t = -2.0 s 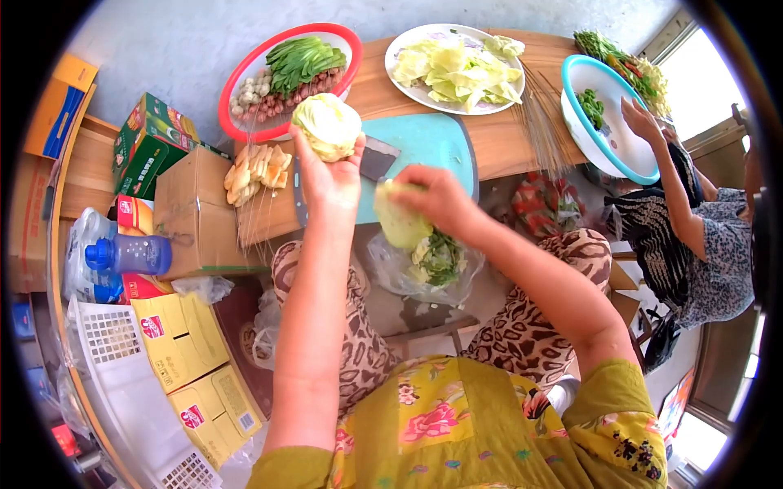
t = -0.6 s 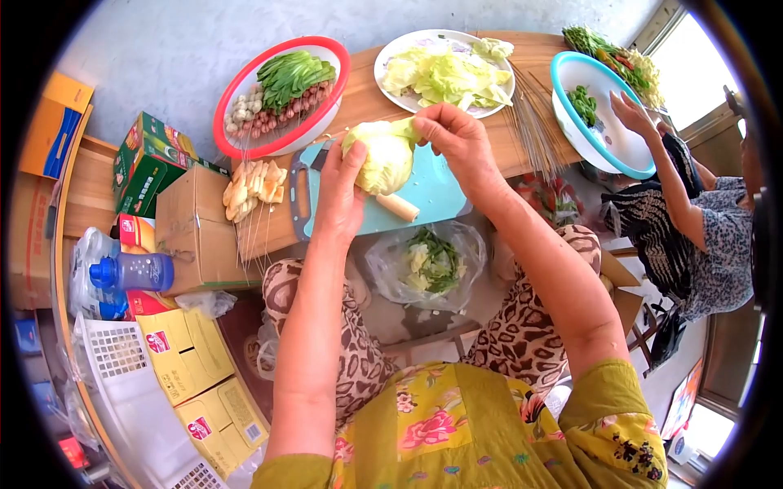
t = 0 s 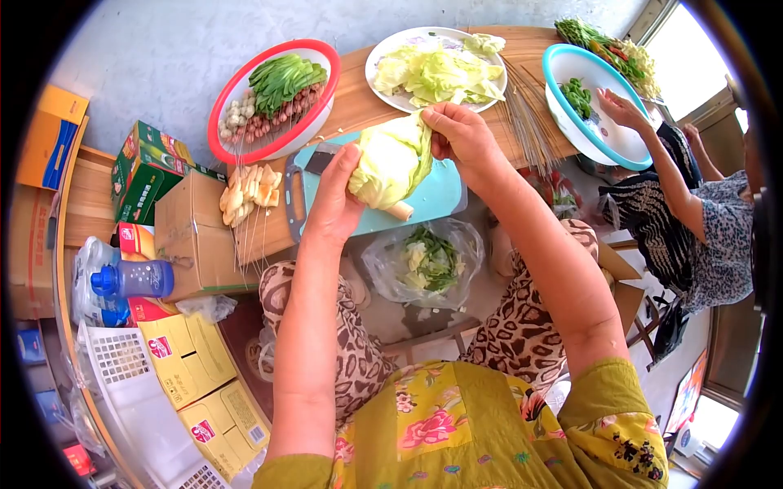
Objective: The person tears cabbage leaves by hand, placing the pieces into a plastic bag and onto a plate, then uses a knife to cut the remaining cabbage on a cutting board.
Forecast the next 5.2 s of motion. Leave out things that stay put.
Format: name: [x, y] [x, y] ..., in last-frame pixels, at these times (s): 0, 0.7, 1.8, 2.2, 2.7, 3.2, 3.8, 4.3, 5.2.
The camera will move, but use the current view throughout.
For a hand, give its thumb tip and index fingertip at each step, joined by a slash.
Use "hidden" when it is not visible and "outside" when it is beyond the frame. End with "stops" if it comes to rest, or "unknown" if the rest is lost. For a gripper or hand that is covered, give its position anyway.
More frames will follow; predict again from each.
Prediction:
cabbage head: [380, 171] [385, 182] [362, 153] [356, 147] [320, 155] [335, 151] [341, 156] [294, 153] [323, 197]
large green cabbage leaf: [411, 144] [407, 174] [409, 140] [416, 134] [392, 150] [384, 163] [383, 194] [378, 236] [395, 168]
left hand: [350, 143]/[375, 136] [377, 158]/[371, 154] [358, 161]/[360, 134] [337, 150]/[343, 127] [317, 152]/[304, 140] [348, 151]/[314, 135] [339, 152]/[323, 146] [273, 154]/[284, 140] [332, 194]/[308, 188]
right hand: [423, 112]/[422, 121] [400, 154]/[405, 148] [410, 119]/[393, 128] [423, 122]/[411, 116] [408, 146]/[398, 143] [385, 186]/[384, 131] [382, 190]/[398, 188] [371, 194]/[369, 210] [413, 159]/[395, 143]

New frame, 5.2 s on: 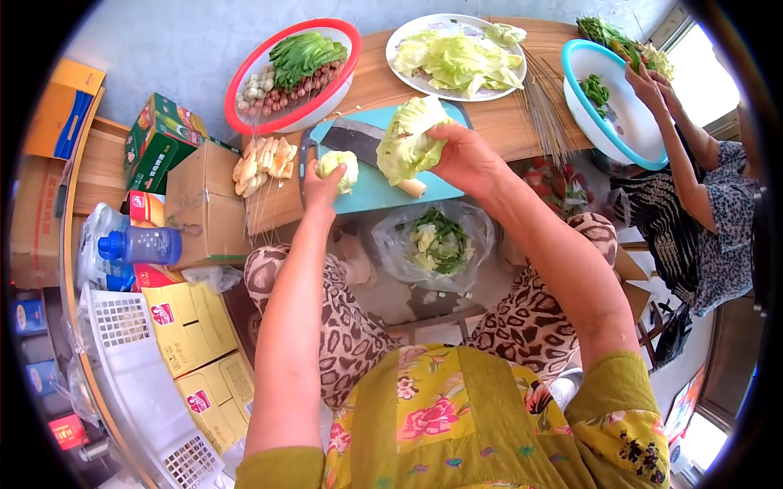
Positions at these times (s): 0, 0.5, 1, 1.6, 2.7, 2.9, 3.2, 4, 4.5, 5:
cleaver with wooden handle: [362, 144] [362, 144] [362, 144] [362, 144] [473, 104] [490, 112] [450, 152] [420, 163] stops
large green cabbage leaf: [411, 139] [417, 135] [394, 158] [351, 146] [429, 149] [417, 158] [412, 161] stops
left hand: [347, 167]/[323, 161] [340, 170]/[310, 158] [351, 133]/[360, 122] [349, 140]/[343, 120] [412, 144]/[412, 129] [405, 158]/[391, 146] [397, 165]/[377, 145] [396, 161]/[380, 150] [396, 164]/[382, 152] [394, 175]/[383, 165]
right hand: [430, 130]/[413, 115] [438, 119]/[417, 112] [412, 131]/[400, 130] [411, 161]/[417, 152] [477, 136]/[478, 137] [484, 143]/[485, 146] [459, 186]/[463, 177] [449, 199]/[444, 182] [440, 194]/[434, 179] [433, 190]/[428, 176]

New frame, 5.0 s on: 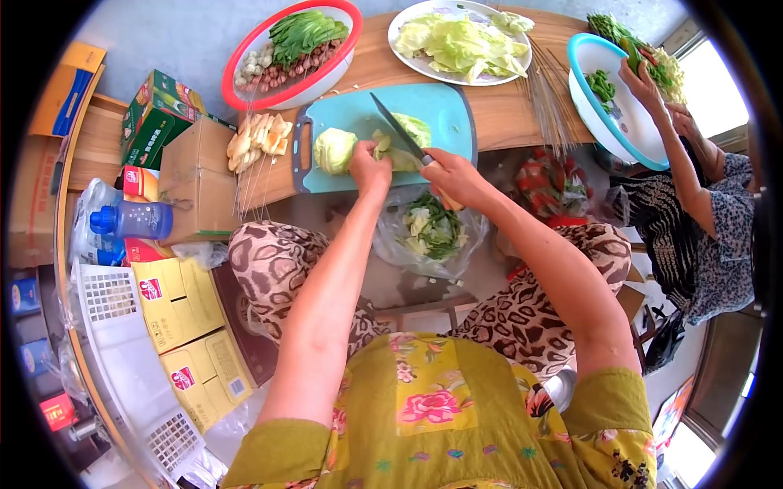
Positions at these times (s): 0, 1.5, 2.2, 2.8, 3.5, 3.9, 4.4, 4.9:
cleaver with wooden handle: [407, 138] [475, 119] [476, 109] [467, 109] [422, 132] [424, 134] [471, 91] [497, 68]
large green cabbage leaf: [404, 139] [389, 126] [379, 124] [422, 128] [417, 127] [424, 120] stops
cut cabbage leaf piece: hidden [425, 136] [446, 224] [441, 236] stops
left hand: [388, 156]/[377, 145] [370, 107]/[364, 93] [435, 207]/[436, 190] [399, 161]/[409, 148] [399, 164]/[407, 156] [382, 178]/[385, 169] [413, 133]/[410, 121] [427, 129]/[418, 115]
right hand: [425, 171]/[422, 157] [484, 150]/[474, 143] [488, 141]/[476, 137] [481, 146]/[473, 134] [441, 169]/[442, 161] [439, 163]/[437, 152] [480, 128]/[478, 113] [499, 111]/[495, 99]

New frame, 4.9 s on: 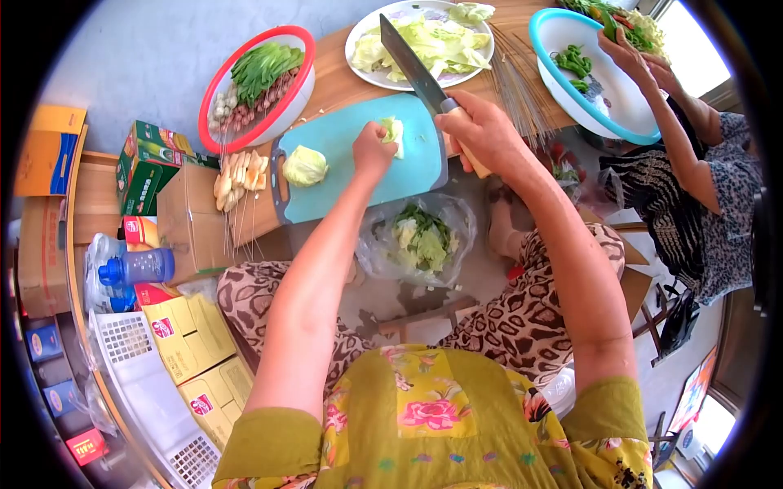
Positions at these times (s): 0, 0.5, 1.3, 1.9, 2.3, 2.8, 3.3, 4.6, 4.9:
cabbage head: [305, 166] [305, 166] [304, 156] [274, 138] [275, 142] [294, 180] [324, 176] [310, 162] [311, 185]
cleaver with wooden handle: [423, 78] [411, 83] [363, 126] [320, 132] [320, 132] [378, 127] [318, 150] [310, 192] [348, 155]
left hand: [393, 143]/[383, 131] [342, 124]/[334, 115] [296, 150]/[307, 148] [293, 153]/[295, 109] [290, 150]/[289, 119] [300, 181]/[298, 158] [339, 183]/[326, 158] [299, 196]/[310, 171] [329, 197]/[314, 163]
right hand: [443, 122]/[443, 106] [442, 127]/[442, 112] [382, 156]/[380, 135] [321, 147]/[324, 109] [339, 128]/[339, 90] [417, 159]/[414, 141] [389, 168]/[375, 148] [383, 178]/[352, 160] [405, 170]/[391, 154]

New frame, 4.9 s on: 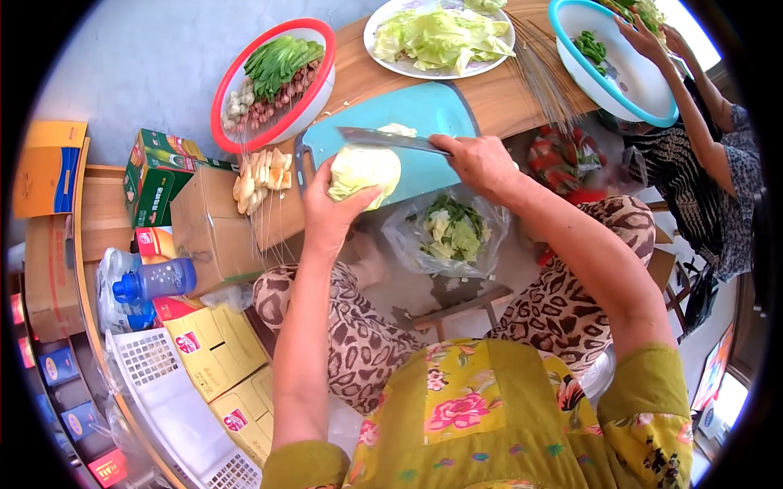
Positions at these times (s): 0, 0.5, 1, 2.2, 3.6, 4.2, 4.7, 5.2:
cabbage head: [366, 174] [343, 165] [367, 159] [371, 155] [342, 191] [294, 166] [304, 163] [320, 149]
cleaver with wooden handle: [398, 142] [419, 135] [417, 102] [377, 184] [363, 185] [365, 134] [432, 174] [405, 133]
left hand: [380, 187]/[357, 153] [360, 170]/[333, 152] [385, 178]/[356, 139] [364, 184]/[362, 154] [350, 209]/[330, 175] [312, 174]/[280, 160] [322, 173]/[292, 154] [323, 159]/[311, 133]
right hand: [451, 158]/[435, 142] [433, 155]/[452, 164] [458, 140]/[456, 132] [443, 177]/[416, 157] [402, 195]/[398, 190] [417, 122]/[401, 120] [477, 152]/[454, 154] [451, 142]/[436, 121]

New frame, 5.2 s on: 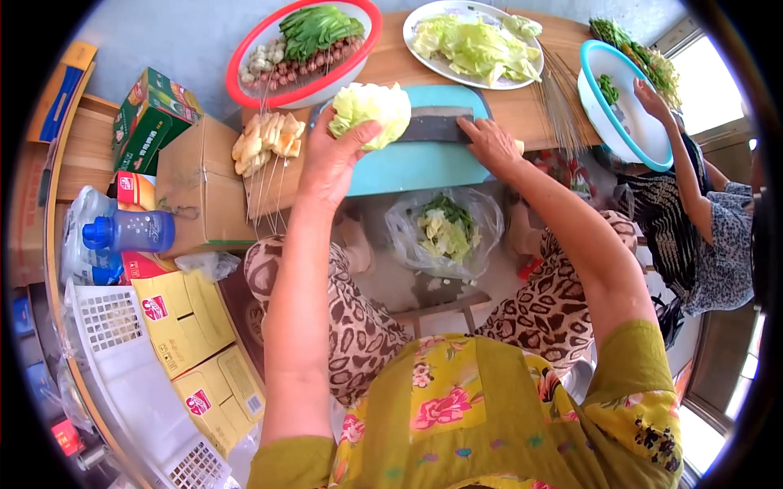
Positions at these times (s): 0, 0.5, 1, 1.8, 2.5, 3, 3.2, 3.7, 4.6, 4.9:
cabbage head: [371, 115] [422, 102] [425, 92] [414, 91] [418, 95] [420, 90] [415, 92] [397, 95] [414, 103] [399, 96]
cleaver with wooden handle: [433, 126] [449, 124] [479, 122] stops
pale cabbage leaf: hidden hidden hidden hidden hidden hidden [437, 113] [433, 115] [457, 107] [465, 105]
left hand: [376, 124]/[362, 98] [443, 130]/[396, 72] [413, 88]/[401, 76] [380, 73]/[411, 72] [390, 82]/[407, 79] [410, 85]/[399, 76] [399, 84]/[398, 75] [353, 96]/[386, 88] [431, 113]/[398, 94] [396, 100]/[384, 88]
right hand: [472, 144]/[462, 122] [449, 85]/[422, 87] [463, 74]/[442, 76] [448, 98]/[455, 92] [457, 92]/[462, 99] [436, 116]/[435, 116] [437, 119]/[439, 109] [446, 120]/[445, 105] [473, 102]/[470, 104] [482, 95]/[476, 96]

